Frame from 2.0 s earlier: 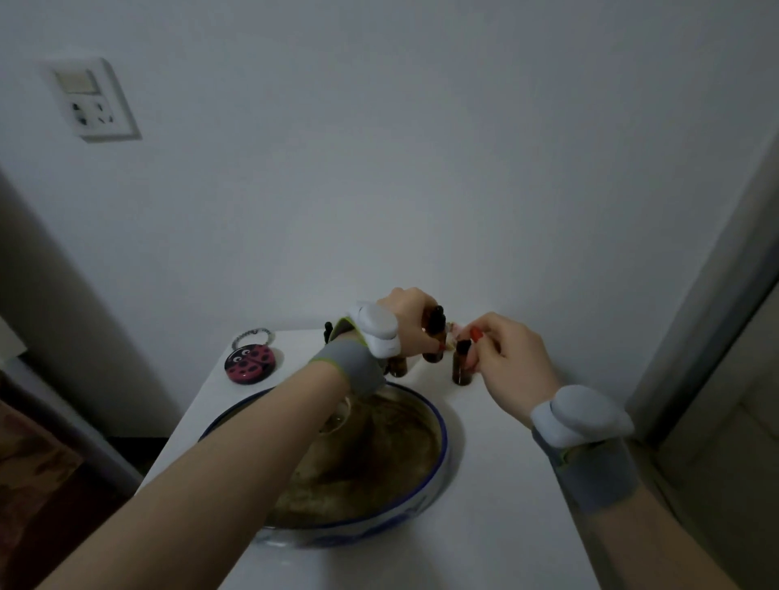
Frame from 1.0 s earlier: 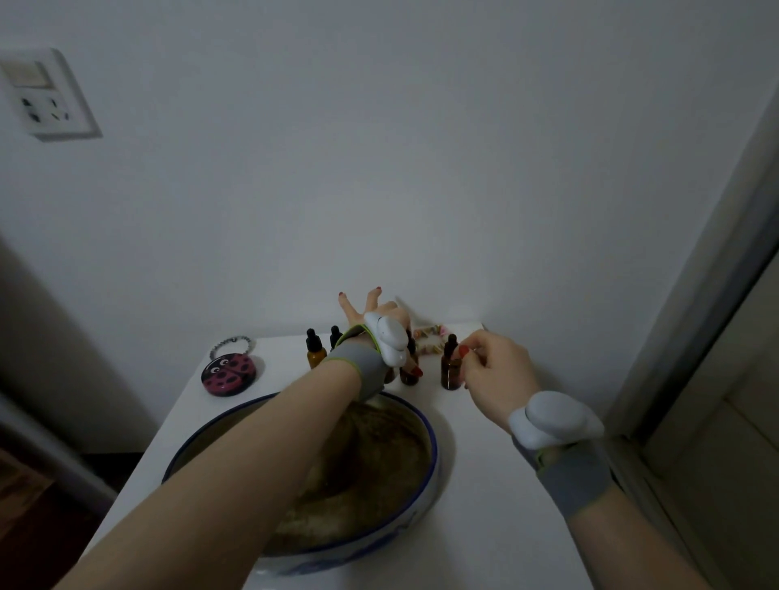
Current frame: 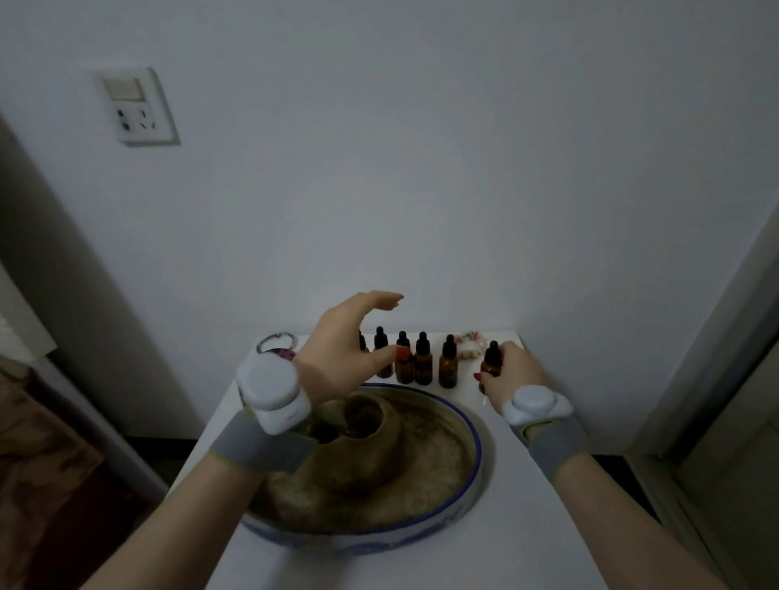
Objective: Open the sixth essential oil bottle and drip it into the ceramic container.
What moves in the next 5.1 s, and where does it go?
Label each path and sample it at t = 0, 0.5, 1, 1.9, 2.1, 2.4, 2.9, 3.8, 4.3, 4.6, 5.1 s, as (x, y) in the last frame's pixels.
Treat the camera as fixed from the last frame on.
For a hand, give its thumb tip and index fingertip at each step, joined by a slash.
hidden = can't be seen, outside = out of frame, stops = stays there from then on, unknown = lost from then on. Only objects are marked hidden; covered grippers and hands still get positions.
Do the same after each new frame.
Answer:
amber essential oil bottle: (489, 375) (467, 355) (362, 389) (331, 403) (332, 405) (329, 410) (323, 416) (326, 407) (327, 403) (329, 398) (331, 397)
black dropper cap with glass pipette: (493, 354) (479, 330) (379, 353) (358, 374) (365, 375) (367, 378) (360, 384) (363, 379) (359, 375) (355, 365) (356, 367)
left hand: (403, 342)/(401, 292) (357, 376)/(349, 335) (373, 407)/(364, 367) (351, 409)/(341, 375) (355, 409)/(345, 378) (351, 415)/(351, 386) (343, 422)/(350, 394) (347, 415)/(344, 382) stops
right hand: (486, 369)/(494, 365) (468, 345)/(473, 339) (360, 383)/(367, 348) (341, 375)/(354, 363) (345, 377)/(357, 371) (341, 378)/(357, 378) (344, 390)/(344, 379) (338, 382)/(351, 374) (362, 385)/(342, 367) (348, 371)/(352, 343) (363, 355)/(359, 343)

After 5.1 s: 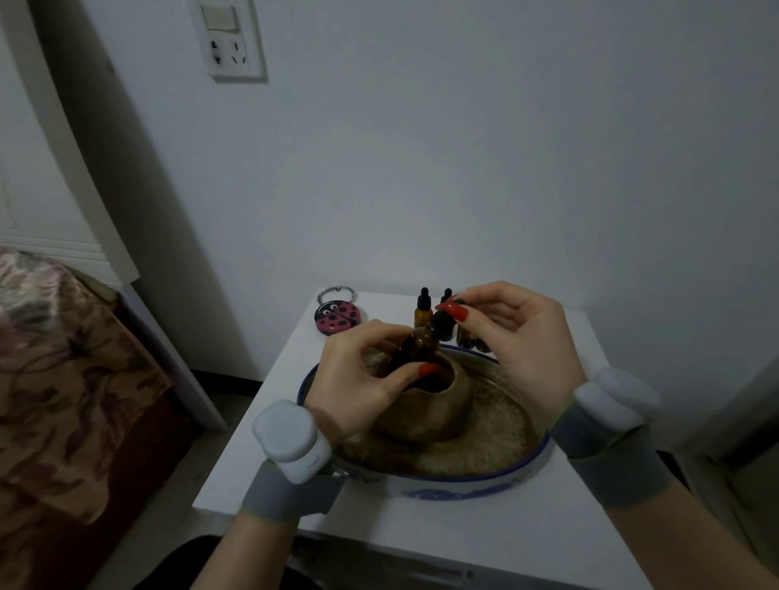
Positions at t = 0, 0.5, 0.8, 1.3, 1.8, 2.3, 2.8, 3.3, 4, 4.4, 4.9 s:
amber essential oil bottle: (413, 348) (414, 348) (411, 348) (411, 346) (404, 346) (387, 344) (378, 329) stops
black dropper cap with glass pipette: (444, 321) (449, 318) (446, 321) (446, 320) (442, 320) (479, 288) (476, 320) (480, 327) (480, 324) stops
left hand: (429, 362)/(423, 331) (431, 363)/(425, 332) (429, 361)/(423, 328) (428, 359)/(422, 327) (424, 360)/(417, 325) (400, 356)/(397, 322) (389, 345)/(382, 313) stops
right hand: (453, 309)/(450, 297) (463, 306)/(455, 296) (455, 310)/(448, 302) (456, 309)/(450, 301) (449, 311)/(443, 296) (491, 278)/(488, 267) (477, 304)/(475, 301) (479, 312)/(477, 308) (478, 309)/(480, 305) (480, 305)/(484, 301) (481, 303)/(483, 300)

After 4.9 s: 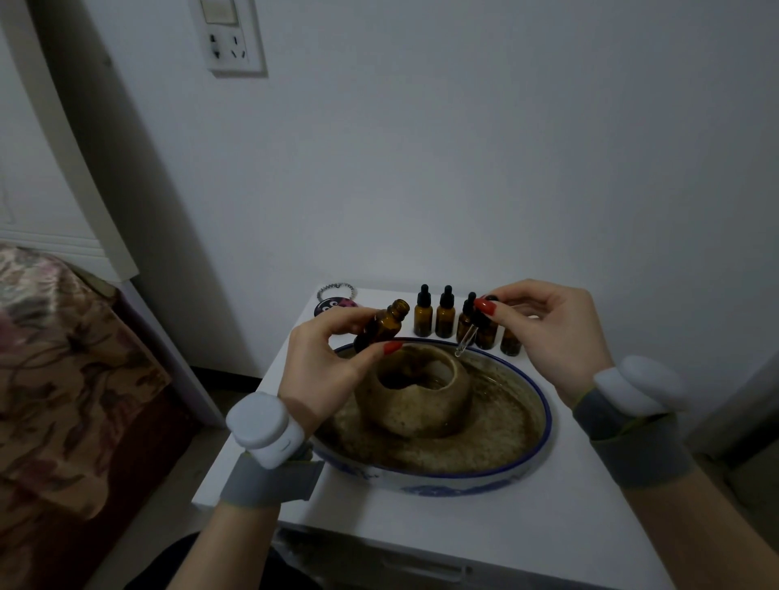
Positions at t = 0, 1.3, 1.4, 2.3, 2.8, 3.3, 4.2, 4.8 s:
black dropper cap with glass pipette: (481, 316) (471, 311) (472, 311) (459, 310) (455, 309) (455, 305) (444, 306) (442, 307)
right hand: (481, 299)/(483, 296) (477, 295)/(476, 291) (477, 295)/(476, 291) (461, 298)/(460, 291) (461, 297)/(458, 291) (460, 294)/(458, 288) (449, 295)/(446, 291) (448, 296)/(444, 291)

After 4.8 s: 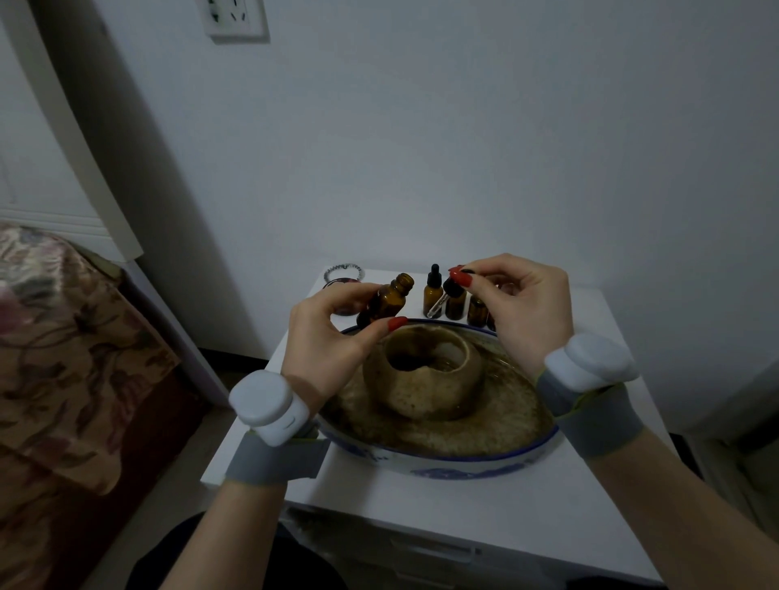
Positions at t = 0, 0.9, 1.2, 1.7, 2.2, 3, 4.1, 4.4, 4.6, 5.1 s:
amber essential oil bottle: (386, 302) (387, 304) (393, 308) (399, 314) (405, 315) (404, 323) stops
black dropper cap with glass pipette: (455, 286) (472, 267) (489, 251) (477, 258) (440, 284) (440, 297) (442, 306) stops
left hand: (397, 319)/(389, 288) (401, 320)/(393, 289) (406, 324)/(398, 291) (409, 330)/(405, 294) (418, 331)/(412, 297) (419, 335)/(415, 302) (409, 332)/(408, 298) (417, 335)/(416, 301) stops
right hand: (462, 274)/(457, 269) (481, 254)/(481, 245) (503, 234)/(504, 229) (487, 243)/(490, 231) (448, 273)/(449, 259) (440, 299)/(433, 278) (444, 305)/(438, 297) (448, 286)/(457, 330) (444, 288)/(447, 308) (437, 309)/(434, 304)

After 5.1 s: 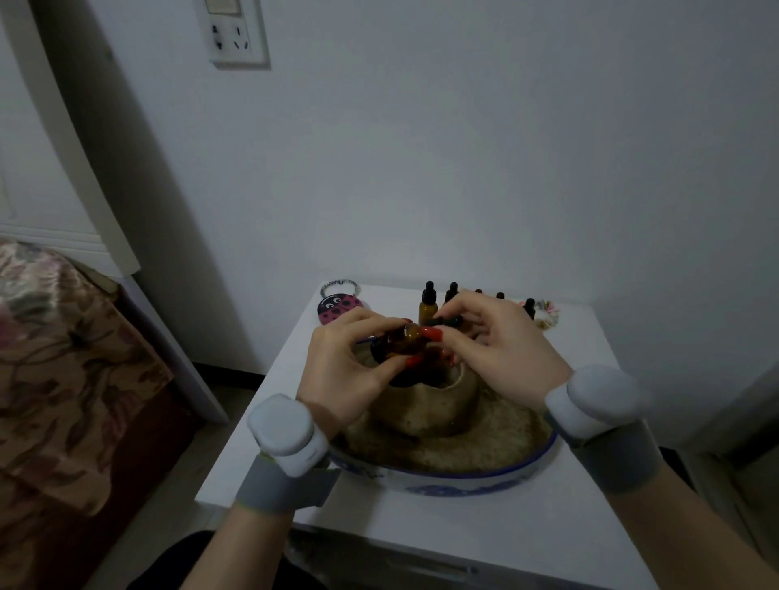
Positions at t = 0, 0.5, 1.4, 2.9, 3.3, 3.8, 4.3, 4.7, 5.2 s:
amber essential oil bottle: (399, 342) (401, 340) (398, 341) (397, 346) (405, 338) (429, 327) (524, 316) (546, 345) (550, 355)
black dropper cap with glass pipette: (441, 326) (437, 328) (440, 323) (439, 328) (437, 314) (453, 296) (535, 287) (554, 318) (559, 329)
left hand: (410, 352)/(408, 318) (412, 351)/(410, 317) (413, 349)/(411, 315) (416, 353)/(415, 323) (415, 349)/(418, 312) (436, 344)/(431, 296) (408, 323)/(416, 310) (402, 325)/(415, 310) (392, 330)/(410, 314)
right hand: (431, 326)/(429, 322) (433, 310)/(437, 325) (424, 322)/(434, 280) (426, 329)/(423, 322) (422, 319)/(424, 308) (442, 300)/(443, 290) (528, 292)/(530, 283) (556, 319)/(553, 315) (559, 328)/(560, 325)

